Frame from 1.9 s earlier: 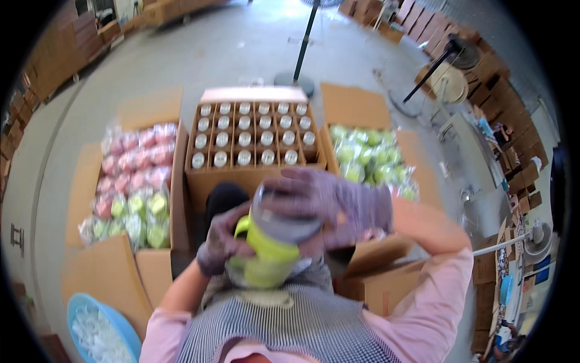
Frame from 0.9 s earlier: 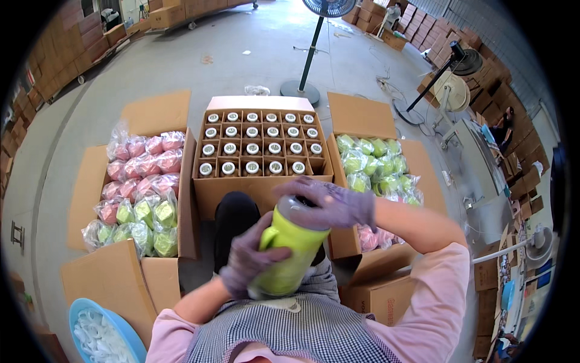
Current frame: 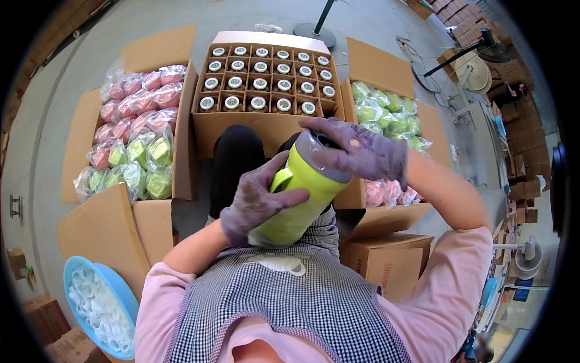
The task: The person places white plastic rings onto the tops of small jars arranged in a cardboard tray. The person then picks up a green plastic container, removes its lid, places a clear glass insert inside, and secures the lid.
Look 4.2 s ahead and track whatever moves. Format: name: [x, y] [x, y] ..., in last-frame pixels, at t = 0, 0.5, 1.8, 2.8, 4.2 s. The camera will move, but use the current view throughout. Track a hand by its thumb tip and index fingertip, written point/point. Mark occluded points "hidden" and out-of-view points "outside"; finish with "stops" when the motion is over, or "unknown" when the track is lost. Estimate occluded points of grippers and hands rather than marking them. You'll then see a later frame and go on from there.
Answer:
green plastic container in clear bag: [295, 198] [287, 209] [290, 208] [274, 202] [301, 202]
grey plastic lid: [324, 154] [318, 176] [296, 177] [284, 174] [319, 167]
left hand: [306, 206]/[295, 156] [293, 217]/[299, 161] [276, 177]/[306, 178] [263, 173]/[272, 166] [297, 206]/[289, 175]
right hand: [318, 177]/[299, 132] [322, 205]/[281, 149] [308, 215]/[307, 106] [291, 196]/[297, 120] [308, 171]/[296, 150]

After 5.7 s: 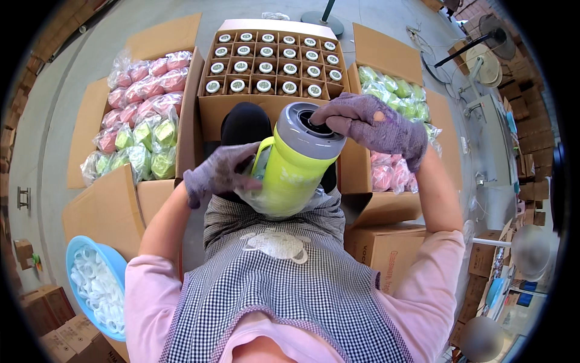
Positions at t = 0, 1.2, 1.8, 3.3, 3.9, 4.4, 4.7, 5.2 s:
green plastic container in clear bag: [292, 171] [378, 86] [385, 131] [398, 123] stops
grey plastic lid: [311, 129] [385, 75] hidden hidden hidden hidden hidden hidden
green plastic container in clear bag: hidden hidden [421, 163] [412, 139] [418, 141] [359, 74] [296, 152] [290, 161]
grey plastic lid: hidden hidden hidden hidden hidden [376, 22] [327, 85] [290, 111]
left hand: [260, 187]/[269, 141] [388, 106]/[392, 105] [374, 149]/[376, 150] [315, 150]/[326, 144] [338, 114]/[342, 101] [339, 82]/[335, 81] [269, 143]/[276, 133] [279, 98]/[283, 80]
right hand: [330, 132]/[315, 118] [406, 146]/[404, 147] [406, 129]/[404, 135] [393, 122]/[392, 125] [432, 125]/[429, 117] [323, 136]/[320, 115] [312, 85]/[305, 73] [294, 104]/[284, 101]

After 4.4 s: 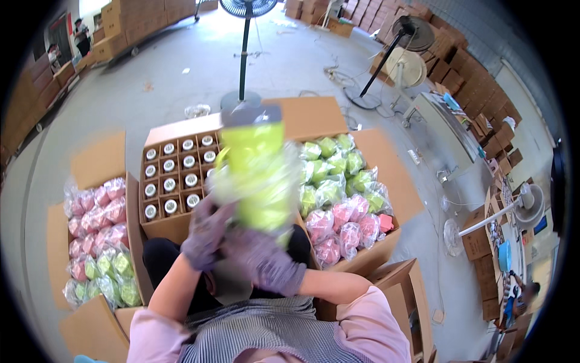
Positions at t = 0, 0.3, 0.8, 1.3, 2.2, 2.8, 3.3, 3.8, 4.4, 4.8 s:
green plastic container in clear bag: [256, 177] [226, 273] [219, 287] [210, 282] [214, 283] [218, 286] [217, 280] stops
grey plastic lid: [252, 115] [219, 217] [198, 250] [192, 240] [197, 237] [195, 238] [171, 181] [182, 181] [179, 200] [197, 204]
silvery glass insert: [240, 185] [240, 185] [240, 185] [240, 185] [240, 185] [240, 185] [240, 185] [240, 185] [240, 194] [210, 162]
left hand: [233, 204]/[234, 198] [203, 266]/[208, 255] [185, 243]/[187, 217] [192, 251]/[176, 216] [182, 241]/[176, 209] [172, 313]/[177, 303] [152, 192]/[168, 176] [194, 201]/[167, 170] [168, 201]/[171, 189] [174, 175]/[198, 190]
right hand: [237, 262]/[226, 244] [201, 230]/[200, 208] [197, 247]/[190, 243] [203, 218]/[186, 202] [219, 193]/[191, 184] [218, 263]/[193, 224] [195, 161]/[198, 138] [187, 191]/[184, 168] [238, 201]/[236, 188] [217, 168]/[207, 142]

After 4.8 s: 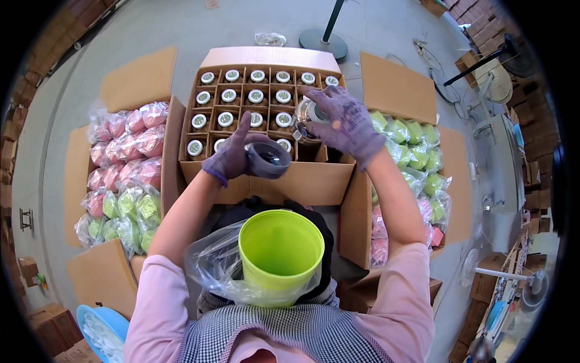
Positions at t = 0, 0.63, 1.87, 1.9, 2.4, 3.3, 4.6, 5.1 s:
green plastic container in clear bag: [279, 259] [279, 259] [279, 259] [279, 259] [279, 259] [273, 284] [269, 285] [266, 283]
grey plastic lid: [267, 158] [294, 150] [226, 166] [231, 166] [281, 237] [287, 241] [272, 242] [269, 239]
silvery glass insert: [310, 118] [266, 164] [271, 249] [273, 250] hidden hidden hidden hidden
left hand: [247, 115]/[270, 138] [207, 125]/[263, 114] [200, 173]/[220, 149] [206, 174]/[223, 148] [275, 262]/[294, 223] [294, 261]/[302, 226] [269, 278]/[296, 238] [245, 263]/[265, 242]
right hand: [310, 125]/[306, 87] [355, 208]/[333, 136] [276, 267]/[262, 240] [276, 268]/[261, 240] [340, 182]/[303, 185] [304, 193]/[259, 201] [282, 174]/[261, 165] [295, 210]/[271, 198]

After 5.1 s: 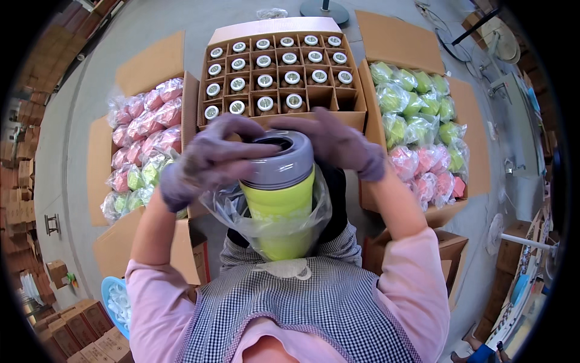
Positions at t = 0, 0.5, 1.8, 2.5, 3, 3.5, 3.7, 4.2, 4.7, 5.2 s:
green plastic container in clear bag: [281, 214] [289, 217] [272, 214] [271, 214] [271, 221] [278, 225] [277, 219] [280, 223] [279, 219] [289, 234]
grey plastic lid: [277, 158] [290, 153] [274, 155] [267, 162] [263, 174] [267, 171] [264, 166] [271, 175] [269, 166] [288, 193]
left hand: [253, 174]/[271, 153] [293, 177]/[311, 138] [242, 150]/[258, 129] [234, 184]/[247, 172] [252, 167]/[285, 151] [269, 167]/[261, 156] [266, 158]/[248, 153] [258, 175]/[283, 166] [266, 160]/[275, 153] [270, 162]/[283, 151]
right hand: [302, 134]/[280, 128] [307, 114]/[278, 107] [326, 99]/[290, 119] [291, 150]/[276, 126] [287, 202]/[275, 139] [279, 197]/[282, 123] [276, 191]/[280, 134] [296, 198]/[280, 139] [278, 189]/[271, 131] [302, 238]/[243, 161]

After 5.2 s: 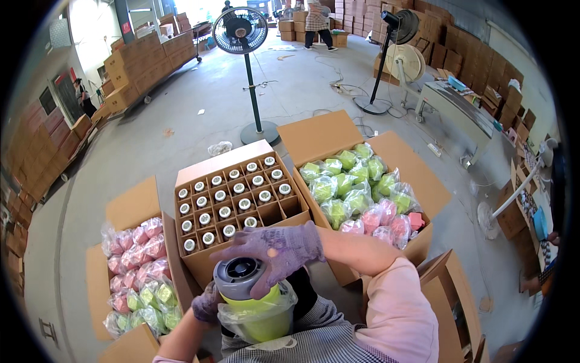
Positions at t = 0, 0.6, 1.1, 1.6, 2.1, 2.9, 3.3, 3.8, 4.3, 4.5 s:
green plastic container in clear bag: [259, 310] [280, 307] [256, 323] [274, 302] [255, 321] [263, 316] [261, 311] [264, 311] [261, 322] [263, 312]
grey plastic lid: [240, 275] [288, 268] [256, 302] [266, 267] [244, 296] [255, 289] [253, 279] [249, 283] [256, 295] [257, 283]
left hand: [233, 266]/[242, 258] [279, 306]/[260, 274] [253, 321]/[252, 280] [280, 303]/[255, 273] [247, 317]/[245, 287] [261, 310]/[244, 282] [255, 310]/[245, 281] [265, 316]/[249, 282] [243, 319]/[249, 289] [250, 307]/[244, 284]
right hand: [257, 300]/[210, 262] [273, 277]/[266, 251] [269, 314]/[229, 294] [267, 288]/[243, 269] [257, 320]/[218, 291] [251, 304]/[230, 281] [244, 295]/[224, 273] [242, 295]/[232, 279] [264, 298]/[252, 285] [259, 285]/[259, 271]

